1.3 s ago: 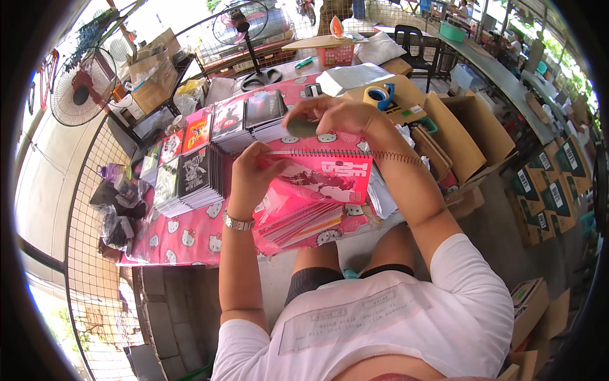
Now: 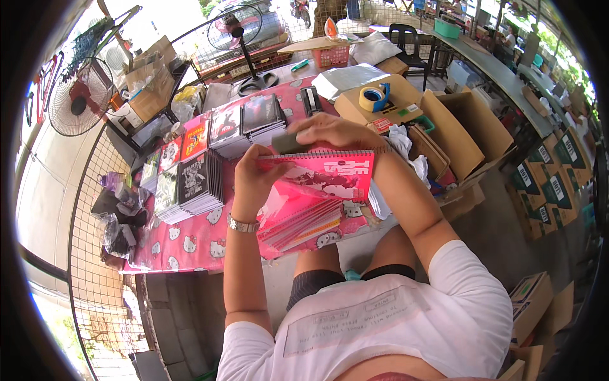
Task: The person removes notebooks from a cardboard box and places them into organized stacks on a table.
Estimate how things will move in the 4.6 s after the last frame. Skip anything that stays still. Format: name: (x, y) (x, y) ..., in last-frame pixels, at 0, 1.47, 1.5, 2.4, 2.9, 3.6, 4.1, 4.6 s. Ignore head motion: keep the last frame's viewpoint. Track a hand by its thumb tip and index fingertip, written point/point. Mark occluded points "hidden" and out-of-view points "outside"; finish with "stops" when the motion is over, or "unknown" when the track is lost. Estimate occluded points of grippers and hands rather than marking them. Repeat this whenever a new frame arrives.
pink spiral notebook: (325, 174) (290, 167) (290, 167) (299, 160) (283, 165) (223, 237) stops
pink spiral notebook: (290, 207) (290, 207) (290, 207) (290, 207) (290, 207) (290, 207) (298, 187) (297, 176)
olive green rubber pad: (288, 143) (347, 186) stops
blue-handled pliers: hidden (445, 189) (440, 185) (282, 200) (297, 204) (354, 218) stops
black spiral coil: (328, 152) (280, 143) (279, 143) (292, 145) (282, 147) hidden hidden hidden
left hand: (287, 164)/(274, 158) (250, 167)/(254, 174) (253, 167)/(254, 171) (257, 182)/(257, 173) (233, 196)/(234, 188) (207, 249)/(199, 246) (314, 224)/(319, 210) (290, 169)/(294, 157)
right hand: (305, 127)/(287, 131) (451, 189)/(453, 187) (448, 185)/(450, 181) (288, 215)/(281, 181) (301, 213)/(291, 194) (383, 172)/(385, 165) (402, 142)/(399, 136) (333, 158)/(321, 147)

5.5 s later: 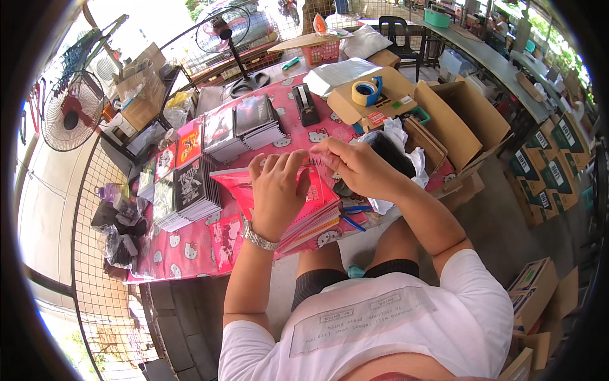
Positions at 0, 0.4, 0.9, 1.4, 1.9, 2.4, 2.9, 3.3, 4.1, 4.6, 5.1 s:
pink spiral notebook: (271, 189) (273, 189) (272, 190) (297, 187) (295, 191) (290, 190) (299, 185) (298, 182) (303, 183) (306, 182) (299, 159)
olive green rubber pad: (343, 189) (343, 186) (343, 184) (349, 143) (334, 160) (323, 144) (316, 144) (305, 136) (289, 139) (281, 138) (314, 161)
black spiral coil: (328, 160) (329, 168) (334, 157) (366, 176) (362, 167) (353, 169) (342, 159) (329, 152) (328, 158) (317, 156) (286, 135)
left hand: (305, 172)/(305, 156) (307, 176)/(306, 159) (297, 183)/(287, 168) (319, 182)/(305, 168) (317, 186)/(304, 168) (293, 183)/(282, 157) (280, 178)/(271, 162) (267, 173)/(252, 164) (268, 174)/(259, 163) (266, 171)/(255, 158) (257, 164)/(251, 161)
right hand: (325, 165)/(316, 149) (324, 164)/(322, 152) (338, 191)/(341, 176) (349, 143)/(322, 154) (335, 161)/(322, 161) (332, 140)/(310, 149) (309, 141)/(295, 143) (301, 136)/(281, 146) (289, 131)/(273, 146) (278, 134)/(266, 146) (321, 160)/(328, 150)

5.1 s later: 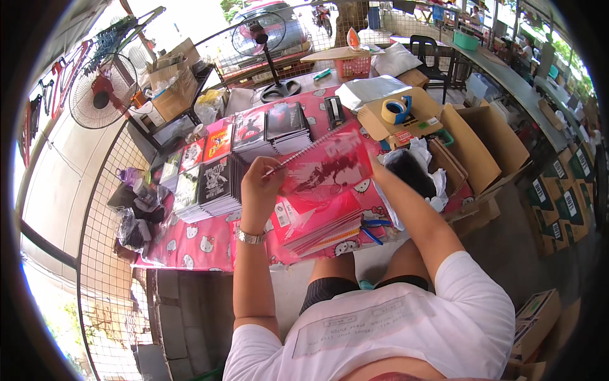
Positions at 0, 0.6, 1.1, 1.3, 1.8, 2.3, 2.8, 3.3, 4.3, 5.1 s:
pink spiral notebook: (324, 170) (303, 174) (307, 169) (308, 167) (310, 174) (214, 246) (244, 242) stops
pink spiral notebook: (312, 213) (312, 213) (312, 213) (312, 213) (312, 213) (312, 213) (312, 213) (326, 196) (297, 193) (299, 191)
olive green rubber pad: (329, 170) (354, 193) stops
blue-handled pliers: (372, 229) (371, 210) (279, 216) (271, 216) (297, 225) (359, 226) (367, 229) stops
black spiral coil: hidden hidden hidden hidden hidden hidden hidden hidden (350, 177) (365, 187)
left hand: (281, 172)/(275, 170) (277, 177)/(268, 176) (275, 180)/(271, 180) (274, 185)/(270, 181) (271, 196)/(268, 187) (217, 211)/(216, 208) (308, 216)/(307, 200) (311, 215)/(323, 200) (323, 182)/(319, 174) (326, 191)/(325, 180)
right hand: (338, 175)/(345, 166) (370, 217)/(377, 200) (307, 219)/(307, 185) (299, 216)/(297, 184) (301, 223)/(294, 205) (361, 230)/(363, 216) (393, 189)/(394, 184) (402, 168)/(399, 164) (344, 183)/(339, 174) (348, 184)/(350, 174)

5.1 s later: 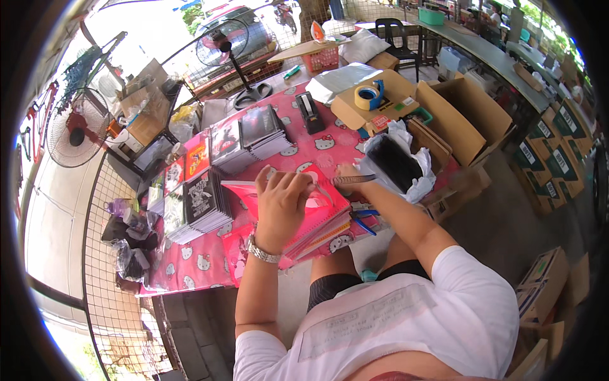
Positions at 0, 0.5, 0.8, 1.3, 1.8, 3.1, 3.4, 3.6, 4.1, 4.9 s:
pink spiral notebook: (276, 197) (286, 196) (287, 199) (283, 200) (293, 195) (303, 191) (303, 191) (304, 193) (292, 170) (280, 171)
olive green rubber pad: (344, 189) (337, 165) (327, 169) (324, 165) (313, 165) (285, 160) (279, 157) (277, 153) (311, 170) (341, 184)
blue-handled pliers: (363, 219) (363, 219) (363, 219) (363, 219) (363, 219) (363, 219) (363, 219) (363, 219) (363, 219) (327, 185)
black spiral coil: (350, 179) (356, 187) (361, 189) (351, 192) (343, 179) (321, 164) (319, 166) (314, 170) (285, 151) (263, 150)
left hand: (311, 189)/(309, 177) (312, 191)/(295, 179) (313, 195)/(297, 182) (315, 196)/(296, 178) (307, 191)/(282, 160) (271, 187)/(259, 179) (268, 186)/(259, 177) (271, 185)/(258, 175) (253, 176)/(247, 174) (245, 174)/(243, 177)
right hand: (336, 176)/(337, 166) (334, 151)/(317, 160) (325, 174)/(316, 177) (325, 167)/(310, 172) (303, 160)/(292, 158) (276, 164)/(272, 169) (279, 163)/(273, 166) (268, 161)/(258, 167) (315, 157)/(318, 160) (321, 193)/(324, 169)

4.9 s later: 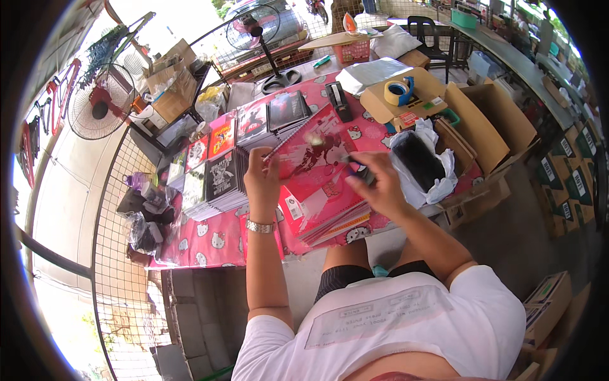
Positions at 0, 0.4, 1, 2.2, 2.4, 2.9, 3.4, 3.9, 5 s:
pink spiral notebook: (312, 152) (317, 140) (256, 161) hidden hidden hidden hidden hidden (287, 240)
pink spiral notebook: (319, 200) (319, 200) (319, 200) (400, 201) (396, 206) (392, 194) (380, 195) (378, 175) (363, 182)
blue-handled pliers: (358, 171) (300, 173) (319, 177) (387, 210) stops
black spiral coil: hidden hidden hidden hidden hidden hidden hidden (370, 166) (398, 183)
left hand: (276, 152)/(273, 154) (277, 159)/(278, 158) (221, 190)/(220, 184) (337, 211)/(343, 195) (321, 185)/(332, 172) (332, 162)/(329, 155) (330, 162)/(328, 154) (339, 165)/(340, 155) (326, 175)/(318, 163)
right hand: (351, 180)/(356, 155) (301, 182)/(301, 153) (314, 179)/(313, 160) (410, 145)/(408, 139) (406, 137)/(405, 131) (354, 154)/(346, 142) (350, 158)/(349, 154) (357, 167)/(358, 156) (353, 169)/(358, 156)

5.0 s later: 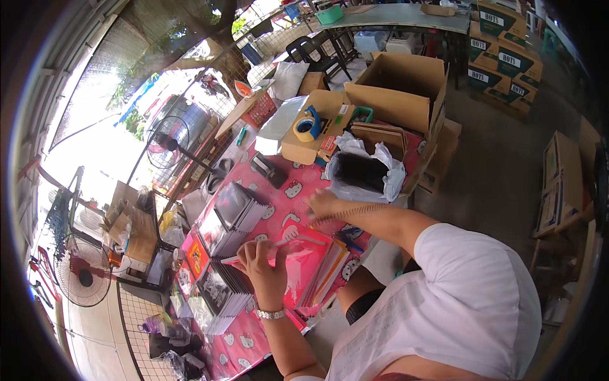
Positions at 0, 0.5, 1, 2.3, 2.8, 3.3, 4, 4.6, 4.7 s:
pink spiral notebook: (281, 259) (291, 259) (298, 251) (294, 250) (294, 248) (299, 239) (298, 243) (261, 241) (268, 241)
olive green rubber pad: (317, 210) (300, 222) (292, 216) (277, 223) (265, 227) (270, 228) (260, 236) (312, 224) (312, 224)
blue-handled pliers: (349, 239) (349, 239) (349, 239) (349, 239) (349, 239) (349, 239) (349, 239) (344, 252) (347, 247)
black spiral coil: (343, 214) (366, 212) (347, 209) (317, 212) (304, 226) (295, 222) (294, 228) (245, 230) (252, 227)
left hand: (281, 249)/(267, 245) (298, 244)/(285, 240) (304, 245)/(287, 237) (275, 252)/(260, 243) (268, 256)/(254, 247) (261, 256)/(251, 252) (261, 254)/(245, 251) (238, 266)/(240, 268) (241, 258)/(242, 260)
right hand: (310, 220)/(308, 206) (303, 215)/(284, 223) (304, 212)/(284, 218) (272, 234)/(262, 235) (260, 225)/(245, 230) (259, 234)/(253, 239) (245, 240)/(243, 247) (342, 243)/(335, 228) (357, 243)/(349, 226)

